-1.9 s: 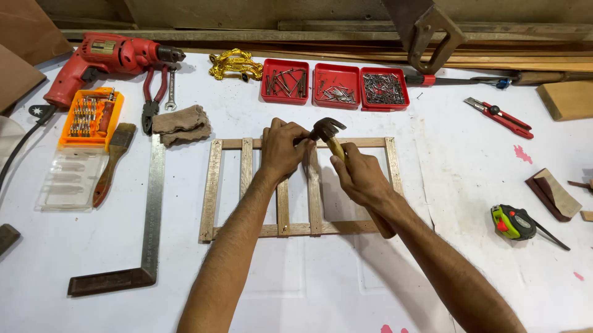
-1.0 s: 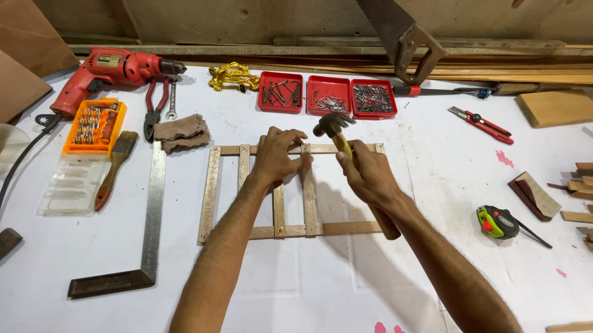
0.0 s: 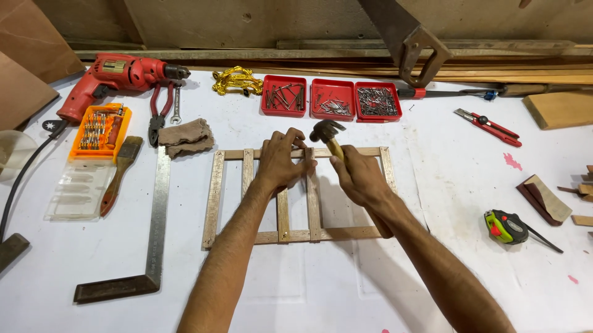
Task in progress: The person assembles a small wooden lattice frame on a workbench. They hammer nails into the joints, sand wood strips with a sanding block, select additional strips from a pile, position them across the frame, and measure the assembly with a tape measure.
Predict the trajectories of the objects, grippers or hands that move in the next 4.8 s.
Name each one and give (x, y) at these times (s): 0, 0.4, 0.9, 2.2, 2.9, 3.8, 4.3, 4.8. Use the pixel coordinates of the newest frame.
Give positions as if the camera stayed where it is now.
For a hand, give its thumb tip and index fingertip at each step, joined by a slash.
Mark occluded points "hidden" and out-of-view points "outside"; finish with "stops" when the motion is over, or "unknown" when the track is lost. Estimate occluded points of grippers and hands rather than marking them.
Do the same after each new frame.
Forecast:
claw hammer with wooden handle: (355, 179) (357, 188) (469, 226) (475, 268) stops
folded sandpaper block: (544, 200) (544, 200) (544, 200) (555, 193) (542, 201) (579, 197) (471, 169) (309, 165)
left hand: (315, 164)/(304, 139) (318, 159)/(306, 139) (370, 176)/(366, 143) (561, 198)/(542, 182) (528, 189)/(531, 171) (552, 173)/(535, 183) (458, 176)/(440, 188) (288, 183)/(285, 194)
right hand: (333, 159)/(338, 156) (335, 161)/(339, 159) (415, 187)/(423, 179) (563, 205)/(575, 196) (558, 212)/(582, 200) outside (514, 155)/(486, 155) (333, 158)/(318, 161)

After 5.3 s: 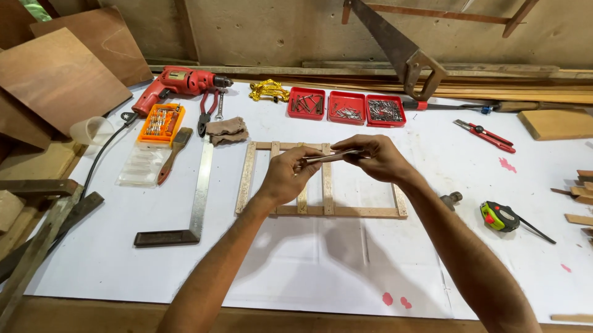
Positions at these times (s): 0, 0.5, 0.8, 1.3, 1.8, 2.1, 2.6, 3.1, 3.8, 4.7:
folded sandpaper block: (329, 156) (327, 180) (326, 164) (327, 172) (328, 174) (326, 164) (326, 186) (325, 164) (324, 189) (324, 190)
left hand: (321, 165)/(322, 157) (314, 191)/(323, 178) (316, 177)/(321, 165) (313, 186)/(321, 173) (307, 187)/(322, 173) (313, 173)/(322, 165) (313, 197)/(323, 185) (310, 175)/(322, 161) (314, 203)/(321, 188) (314, 204)/(322, 186)
right hand: (344, 158)/(334, 148) (338, 195)/(331, 182) (345, 174)/(329, 168) (349, 183)/(329, 176) (347, 190)/(328, 177) (337, 175)/(328, 165) (337, 199)/(329, 186) (343, 176)/(325, 158) (332, 207)/(325, 183) (344, 199)/(328, 185)

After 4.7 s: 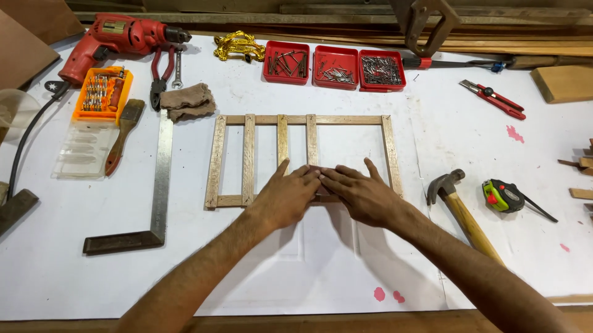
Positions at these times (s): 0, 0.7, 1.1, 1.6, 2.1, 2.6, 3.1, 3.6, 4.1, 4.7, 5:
folded sandpaper block: (319, 181) (316, 141) (339, 173) (487, 188) (582, 204) (556, 207) (563, 213) stops
left hand: (308, 199)/(316, 176) (309, 154)/(314, 136) (326, 173)/(328, 168) (505, 174)/(501, 156) (579, 192)/(578, 178) (556, 197)/(559, 184) (572, 185)/(574, 167) (483, 144)/(481, 122) (321, 193)/(314, 158) (317, 217)/(302, 159) (316, 217)/(302, 160)
right hand: (342, 191)/(322, 174) (343, 155)/(319, 136) (363, 179)/(341, 162) (517, 191)/(502, 187) outside (581, 220)/outside outside (494, 162)/(513, 141) (337, 177)/(337, 171) (314, 181)/(322, 176) (314, 180)/(322, 175)

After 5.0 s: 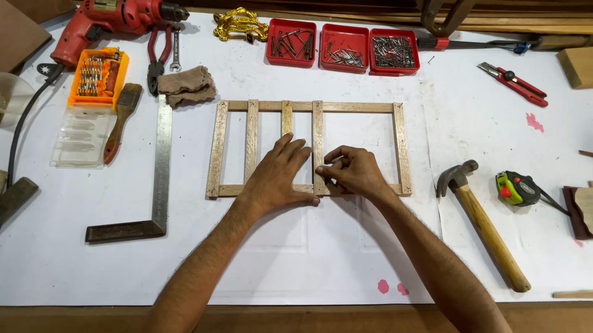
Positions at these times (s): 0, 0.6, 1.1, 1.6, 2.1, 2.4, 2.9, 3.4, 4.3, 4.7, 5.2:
claw hammer with wooden handle: (485, 229) (485, 229) (485, 229) (485, 229) (485, 229) (485, 229) (485, 229) (485, 229) (485, 229) (485, 229) (488, 215)
small metal nail: hidden hidden hidden hidden hidden hidden hidden (411, 24) (495, 109) (500, 143) (488, 115)
left hand: (320, 209)/(306, 148) (320, 207)/(308, 151) (317, 201)/(308, 149) (332, 157)/(317, 122) (371, 59)/(366, 46) (378, 36)/(379, 23) (378, 25)/(385, 14) (394, 25)/(396, 14) (493, 125)/(489, 117) (501, 148)/(501, 144) (493, 119)/(489, 114)
right hand: (319, 170)/(328, 164) (318, 169)/(327, 162) (319, 170)/(327, 161) (363, 142)/(366, 141) (409, 59)/(411, 60) (399, 39)/(401, 36) (398, 38)/(400, 39) (413, 22)/(409, 36) (504, 105)/(489, 128) (488, 183)/(500, 178) (465, 193)/(473, 184)

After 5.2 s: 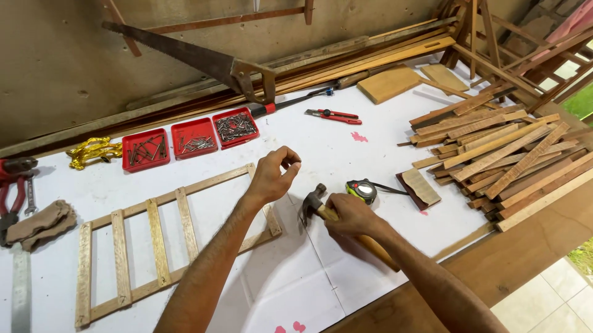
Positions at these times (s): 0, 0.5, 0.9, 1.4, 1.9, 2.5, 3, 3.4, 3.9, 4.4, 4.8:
claw hammer with wooden handle: (354, 232) (305, 202) (247, 226) (256, 216) (290, 210) (287, 205) (259, 241) (259, 257) (252, 266) (253, 265) (244, 260)
small metal nail: (296, 164) (195, 200) hidden hidden hidden hidden (192, 262) (196, 264) (196, 264) (197, 265) (193, 268)
left hand: (299, 165)/(296, 162) (197, 201)/(195, 198) (135, 253)/(130, 251) (160, 253)/(159, 245) (160, 247)/(159, 243) (163, 240)/(161, 237) (194, 263)/(193, 259) (199, 266)/(197, 263) (197, 266)/(195, 262) (199, 267)/(194, 265) (199, 276)/(192, 260)
right hand: (328, 223)/(333, 212) (263, 187)/(266, 187) (190, 222)/(203, 214) (215, 216)/(225, 200) (257, 208)/(269, 189) (258, 194)/(263, 184) (212, 241)/(219, 236) (211, 261)/(219, 254) (210, 269)/(221, 267) (213, 265)/(226, 263) (201, 261)/(215, 260)

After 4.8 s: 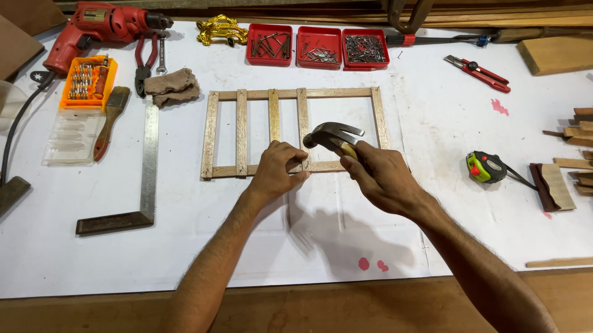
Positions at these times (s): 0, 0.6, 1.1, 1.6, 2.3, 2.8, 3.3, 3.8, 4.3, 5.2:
claw hammer with wooden handle: (380, 176) (364, 180) (366, 180) (377, 184) (495, 211) (504, 222) stops
folded sandpaper block: (551, 187) (551, 187) (551, 187) (551, 187) (551, 187) (551, 187) (547, 180) (566, 179) outside (325, 107)
left hand: (309, 175)/(305, 158) (309, 175)/(305, 161) (310, 176)/(303, 162) (310, 176)/(305, 159) (439, 206)/(451, 167) (509, 192)/(509, 169) (524, 179)/(528, 158) (552, 175)/(573, 149) outside/(566, 143) (318, 124)/(313, 99)
right hand: (345, 159)/(350, 164) (335, 166)/(341, 168) (336, 166)/(341, 171) (352, 164)/(353, 171) (457, 197)/(462, 185) (536, 186)/(542, 189) (527, 196)/(564, 190) (561, 191)/(554, 186) outside/(566, 155) (344, 121)/(333, 102)

